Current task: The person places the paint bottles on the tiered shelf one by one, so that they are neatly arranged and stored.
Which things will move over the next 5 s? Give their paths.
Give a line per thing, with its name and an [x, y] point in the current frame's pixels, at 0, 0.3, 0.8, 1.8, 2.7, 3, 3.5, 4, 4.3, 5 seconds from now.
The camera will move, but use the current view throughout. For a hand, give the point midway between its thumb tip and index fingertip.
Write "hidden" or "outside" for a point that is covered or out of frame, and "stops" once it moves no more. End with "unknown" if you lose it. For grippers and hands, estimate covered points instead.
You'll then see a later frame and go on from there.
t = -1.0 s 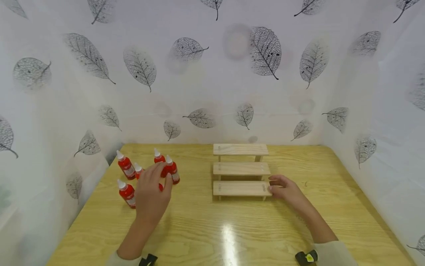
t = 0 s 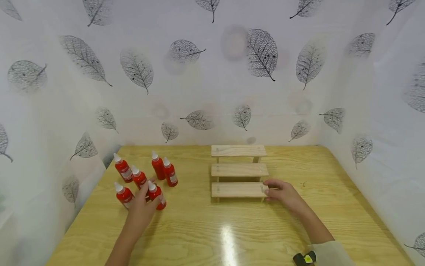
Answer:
red paint bottle with white nozzle: [157, 196] [163, 193] [187, 175] [248, 137] stops
left hand: [158, 187] [161, 185] [187, 166] [250, 127] [236, 133] [212, 145] [154, 169] [117, 182] [113, 184] [117, 186]

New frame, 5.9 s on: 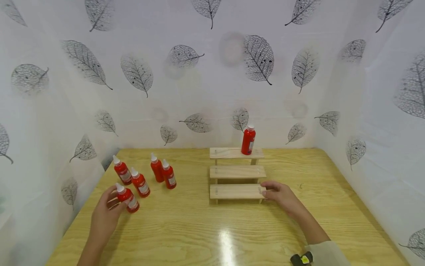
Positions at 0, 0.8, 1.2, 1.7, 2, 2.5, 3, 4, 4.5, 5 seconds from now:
red paint bottle with white nozzle: [127, 199] [149, 197] [163, 197] [194, 169] [208, 155] [222, 142] stops
left hand: [122, 193] [146, 189] [160, 189] [194, 161] [208, 146] [223, 134] [223, 132] [149, 170] [133, 175] [136, 177]

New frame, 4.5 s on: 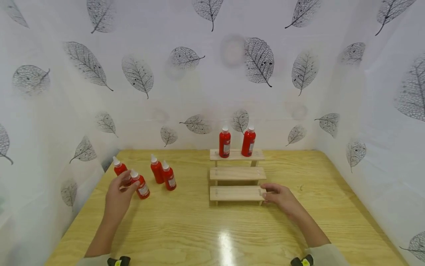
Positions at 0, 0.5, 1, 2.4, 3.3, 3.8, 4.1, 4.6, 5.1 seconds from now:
red paint bottle with white nozzle: [140, 185] [140, 185] [144, 180] [228, 162] [249, 161] stops
left hand: [133, 176] [135, 178] [138, 173] [230, 153] [252, 152] [234, 151] [214, 157] [174, 164] [150, 164]

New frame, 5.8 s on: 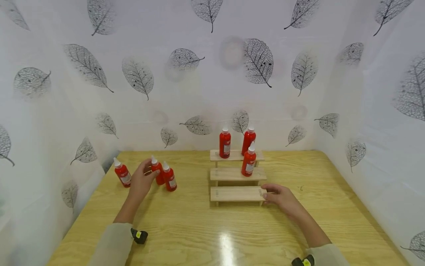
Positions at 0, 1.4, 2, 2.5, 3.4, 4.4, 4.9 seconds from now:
red paint bottle with white nozzle: [157, 171] [191, 154] [224, 162] stops
red paint bottle with white nozzle: [169, 177] [169, 177] [169, 177] [169, 177] [169, 177] [169, 178] [189, 179]
left hand: [155, 164] [188, 144] [224, 152] [228, 154] [172, 167] [167, 173] [189, 174]

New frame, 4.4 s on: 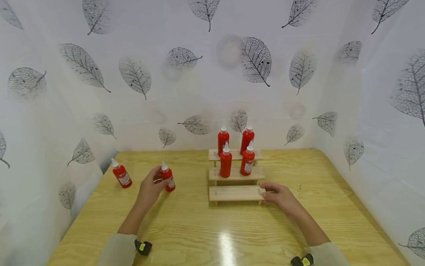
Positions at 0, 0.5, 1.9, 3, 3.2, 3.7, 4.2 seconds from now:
red paint bottle with white nozzle: [167, 178] [188, 179] [250, 182] stops
left hand: [166, 173] [188, 174] [253, 177] [173, 160] [155, 160] [118, 161] [112, 165]

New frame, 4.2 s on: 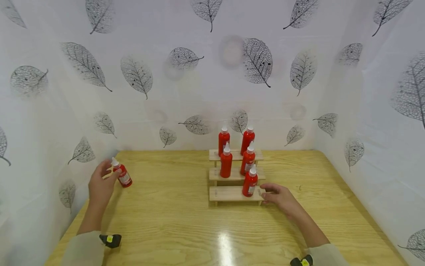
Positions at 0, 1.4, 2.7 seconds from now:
red paint bottle with white nozzle: [122, 174] [147, 173] [220, 182]
left hand: [112, 164] [144, 165] [221, 175]

